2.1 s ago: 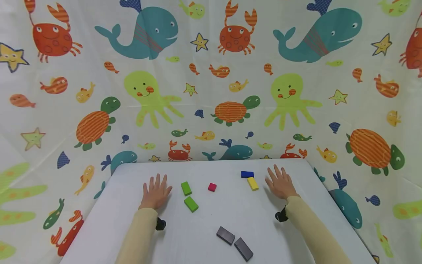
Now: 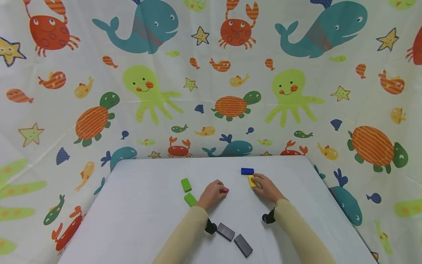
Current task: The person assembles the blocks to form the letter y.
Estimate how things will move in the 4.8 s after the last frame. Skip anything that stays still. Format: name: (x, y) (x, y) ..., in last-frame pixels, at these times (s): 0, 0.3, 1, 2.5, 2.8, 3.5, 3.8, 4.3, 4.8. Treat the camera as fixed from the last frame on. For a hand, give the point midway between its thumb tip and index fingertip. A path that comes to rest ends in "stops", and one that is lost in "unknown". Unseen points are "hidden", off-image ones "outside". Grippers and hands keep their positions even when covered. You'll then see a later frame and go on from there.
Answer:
small red block: (226, 191) (227, 191) (233, 193) (235, 191) stops
yellow block: (252, 181) (252, 181) (252, 184) (242, 182) (239, 183) stops
left hand: (224, 195) (224, 194) (230, 197) stops
right hand: (248, 185) (248, 184) (246, 186) (239, 184) stops

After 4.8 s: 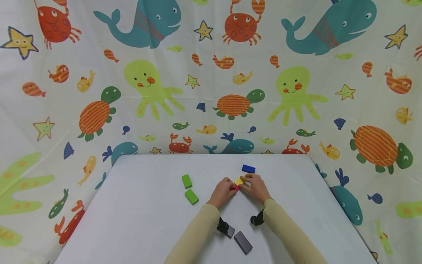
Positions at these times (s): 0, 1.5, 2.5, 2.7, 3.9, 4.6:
right hand: (237, 183) (245, 173) (249, 174) (248, 175) (245, 174) (245, 174)

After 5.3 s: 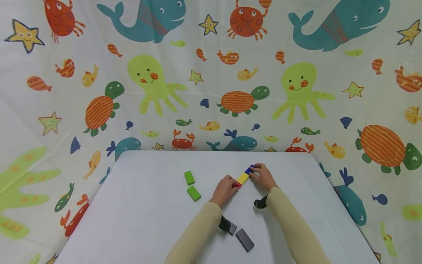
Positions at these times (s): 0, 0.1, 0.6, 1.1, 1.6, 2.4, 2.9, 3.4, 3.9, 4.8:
green block: (189, 177) (189, 177) (189, 177) (189, 177) (189, 177) (189, 177) (189, 177) (189, 177) (191, 179) (215, 173)
left hand: (235, 189) (235, 189) (235, 189) (235, 188) (235, 187) (212, 176) (191, 173) (186, 176) (190, 179) (213, 175)
right hand: (247, 171) (247, 171) (247, 171) (247, 170) (243, 176) (237, 184) stops

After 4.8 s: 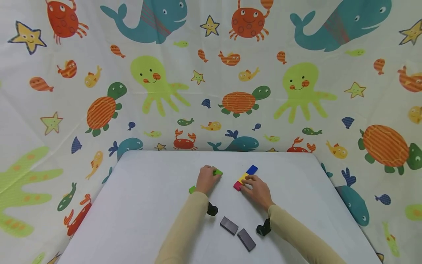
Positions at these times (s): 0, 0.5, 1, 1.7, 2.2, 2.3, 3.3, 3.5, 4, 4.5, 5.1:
green block: (217, 172) (224, 175) (230, 176) stops
left hand: (215, 175) (221, 179) (227, 181) (229, 182) (229, 181) (229, 181) (229, 182) (229, 180) (229, 181) (215, 178) (200, 194)

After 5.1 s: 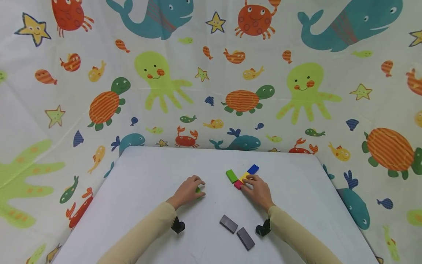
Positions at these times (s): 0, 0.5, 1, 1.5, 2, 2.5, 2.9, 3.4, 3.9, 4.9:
green block: (197, 190) (198, 190) (197, 188) (201, 183) (209, 181) (212, 178) (213, 177) (215, 170) (218, 168) (223, 166)
left hand: (201, 191) (198, 192) (197, 189) (199, 186) (207, 182) (211, 180) (212, 179) (213, 174) (215, 172) (218, 171)

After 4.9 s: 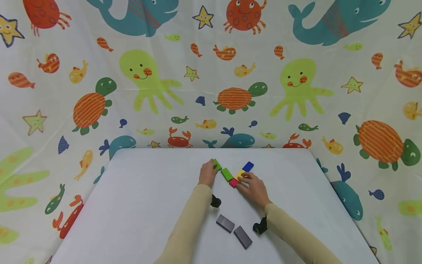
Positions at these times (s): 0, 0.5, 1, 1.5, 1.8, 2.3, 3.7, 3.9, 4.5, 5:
dark gray block: (226, 223) (226, 223) (226, 223) (226, 223) (226, 223) (226, 223) (226, 223) (226, 223) (226, 225) (223, 237)
left hand: (213, 171) (214, 168) (216, 168) (216, 167) (217, 167) (216, 167) (214, 168) (220, 176) (230, 222) (236, 230)

